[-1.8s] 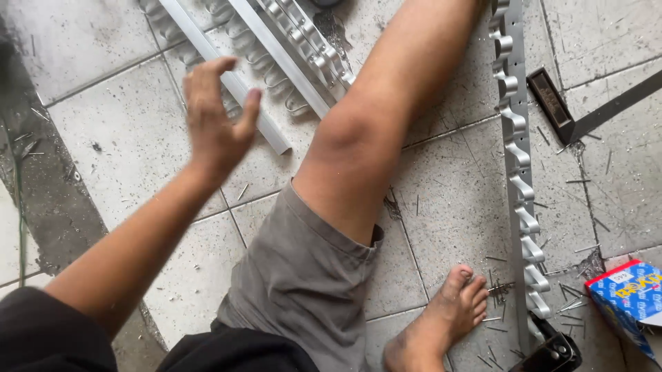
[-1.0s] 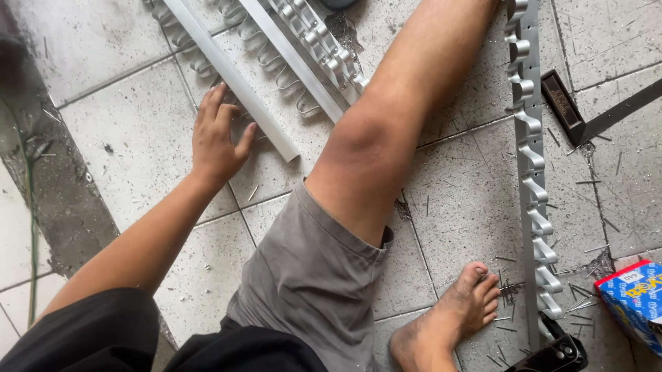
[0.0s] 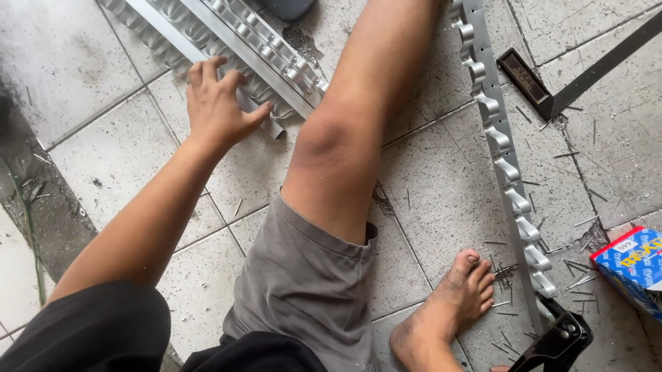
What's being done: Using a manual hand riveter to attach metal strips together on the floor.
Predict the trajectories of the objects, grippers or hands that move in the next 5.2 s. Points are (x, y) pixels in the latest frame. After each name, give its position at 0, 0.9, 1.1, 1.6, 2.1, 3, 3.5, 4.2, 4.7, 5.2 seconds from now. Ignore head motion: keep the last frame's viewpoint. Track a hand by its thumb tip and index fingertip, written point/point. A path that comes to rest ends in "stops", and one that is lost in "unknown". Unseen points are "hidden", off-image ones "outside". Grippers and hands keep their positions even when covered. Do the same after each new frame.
black hand riveter with yellow grips: (559, 341) (554, 344) (553, 343) (558, 325) (559, 331) (561, 342) (554, 368) outside outside outside
aluminium angle strip with wavy loops: (191, 52) (187, 53) (187, 53) (185, 55) (184, 19) (204, 4) (204, 4) hidden hidden hidden
aluminium angle strip with wavy loops: (243, 50) (246, 51) (243, 26) (243, 26) (243, 26) (243, 26) (243, 26) hidden hidden hidden
left hand: (268, 104)/(244, 90) (255, 59)/(240, 40) (248, 71)/(227, 40) (233, 88)/(188, 74) (258, 71)/(226, 61) (270, 65)/(225, 23) unknown
right hand: (469, 254)/(486, 262) (467, 255)/(484, 263) (465, 255)/(480, 260) (455, 272)/(467, 259) (449, 278)/(464, 250) (450, 285)/(469, 265) unknown

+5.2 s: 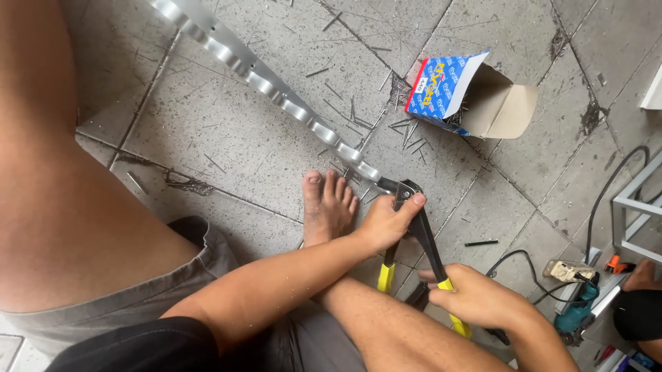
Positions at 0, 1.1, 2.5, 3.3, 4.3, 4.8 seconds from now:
black hand riveter with yellow grips: (416, 227) (400, 227) (404, 216) (433, 220) (419, 148) (425, 152)
left hand: (419, 199)/(412, 220) (416, 203)/(410, 222) (426, 195)/(419, 217) (449, 253)/(436, 225) (435, 187)/(422, 134) (433, 191)/(428, 138)
right hand: (441, 297)/(431, 286) (384, 285)/(386, 263) (369, 242)/(375, 250) (424, 297)/(412, 275) (448, 102)/(459, 86) (483, 90)/(491, 73)

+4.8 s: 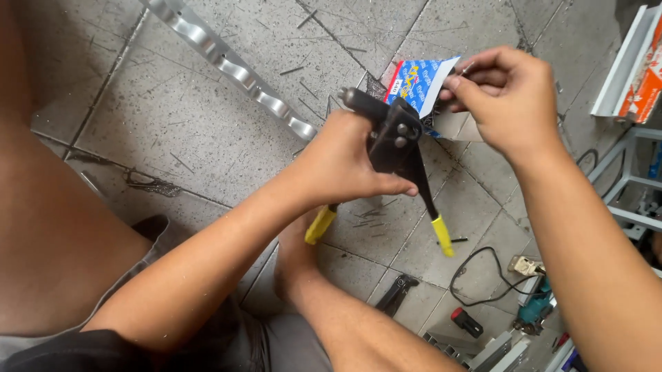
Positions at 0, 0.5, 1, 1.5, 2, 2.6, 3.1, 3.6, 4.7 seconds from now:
black hand riveter with yellow grips: (398, 155) (408, 206) (411, 211) (392, 150) (361, 121) (362, 156) (344, 216) (373, 201) (378, 199)
small blind rivet: (461, 72) (372, 129) (398, 139) (358, 81) hidden hidden (143, 100) (250, 105) (273, 123)
left hand: (407, 194)/(400, 141) (394, 227)/(400, 181) (395, 241)/(407, 188) (407, 199)/(392, 141) (393, 100)/(380, 97) (430, 169)/(413, 165) (467, 280)/(442, 251) (452, 242)/(432, 220) (433, 214)/(418, 204)
right hand: (454, 91)/(460, 76) (386, 145)/(363, 106) (409, 149)/(378, 114) (412, 184)/(410, 81) (403, 245)/(393, 236) (409, 294)/(410, 307) (427, 334)/(401, 319) (423, 309)/(415, 317) (423, 304)/(421, 316)

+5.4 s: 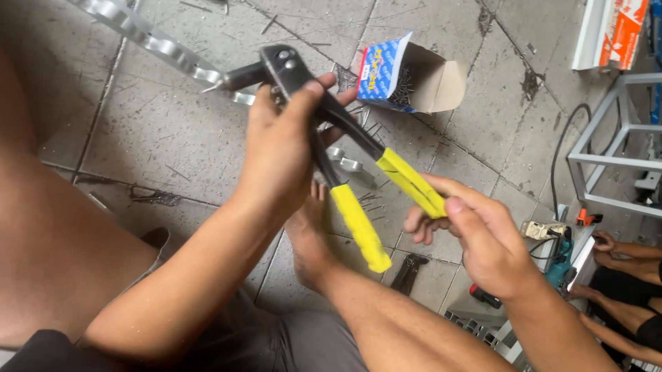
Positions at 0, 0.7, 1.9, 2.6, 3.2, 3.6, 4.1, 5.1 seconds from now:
black hand riveter with yellow grips: (319, 119) (334, 126) (364, 194) (356, 190) (357, 189) (354, 195) (355, 201) (354, 195)
small blind rivet: (210, 89) (229, 107) (313, 157) hidden hidden hidden hidden hidden
left hand: (310, 87)/(304, 82) (327, 102)/(329, 103) (372, 174)/(364, 177) (350, 157)/(362, 180) (338, 147)/(359, 175) (327, 145)/(356, 180) (324, 158)/(359, 186) (336, 171)/(351, 201)
right hand: (450, 206)/(414, 178) (464, 227)/(437, 179) (370, 247)/(361, 229) (364, 236)/(374, 244) (363, 243)/(373, 231) (363, 244)/(369, 240) (386, 256)/(385, 253) (410, 260)/(416, 266)

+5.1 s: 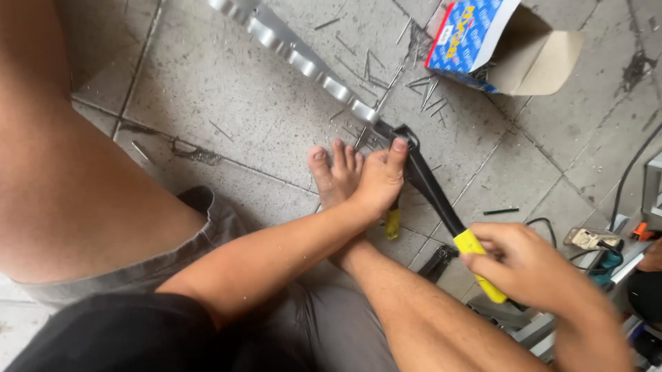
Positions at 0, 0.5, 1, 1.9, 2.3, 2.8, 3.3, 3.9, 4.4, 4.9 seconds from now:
black hand riveter with yellow grips: (416, 174) (410, 178) (414, 180) (422, 182) (410, 175) (423, 183) (428, 181) (416, 174) (475, 177) (512, 160)
left hand: (402, 143)/(406, 178) (396, 136)/(415, 174) (402, 139)/(413, 175) (406, 137)/(414, 172) (394, 132)/(419, 171) (405, 143)/(408, 184) (404, 139)/(414, 165) (405, 130)/(424, 167) (478, 223)/(469, 175) (497, 232)/(528, 131)
right hand: (462, 257)/(466, 264) (382, 236)/(400, 233) (421, 256)/(428, 251) (401, 253)/(412, 250) (381, 238)/(397, 234) (432, 271)/(421, 249) (442, 269)/(445, 264) (389, 223)/(397, 232) (482, 278)/(469, 251) (634, 314)/(636, 256)

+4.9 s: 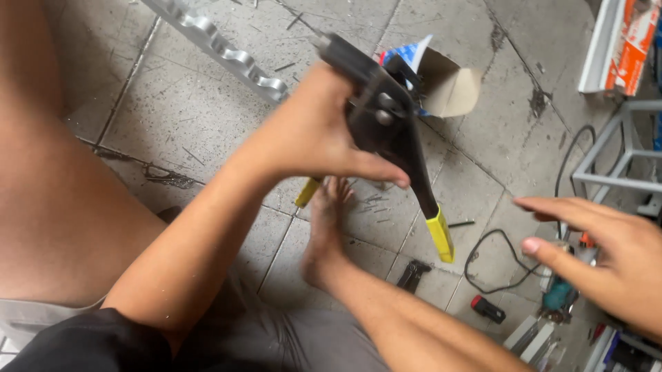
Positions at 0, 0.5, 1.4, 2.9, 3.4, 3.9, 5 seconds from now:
black hand riveter with yellow grips: (388, 129) (360, 161) (330, 195) (327, 245) (348, 233) (335, 246) (341, 208)
long drilled aluminium strip with wavy band: (202, 36) (202, 36) outside (310, 39) stops
small blind rivet: hidden hidden hidden hidden (412, 197) (404, 177) (308, 183)
right hand: (531, 245)/(522, 202) (516, 297)/(505, 249) (389, 154)/(387, 130) (402, 121)/(407, 117) (406, 203)/(417, 194) (397, 183)/(407, 161) (479, 204)/(501, 202)

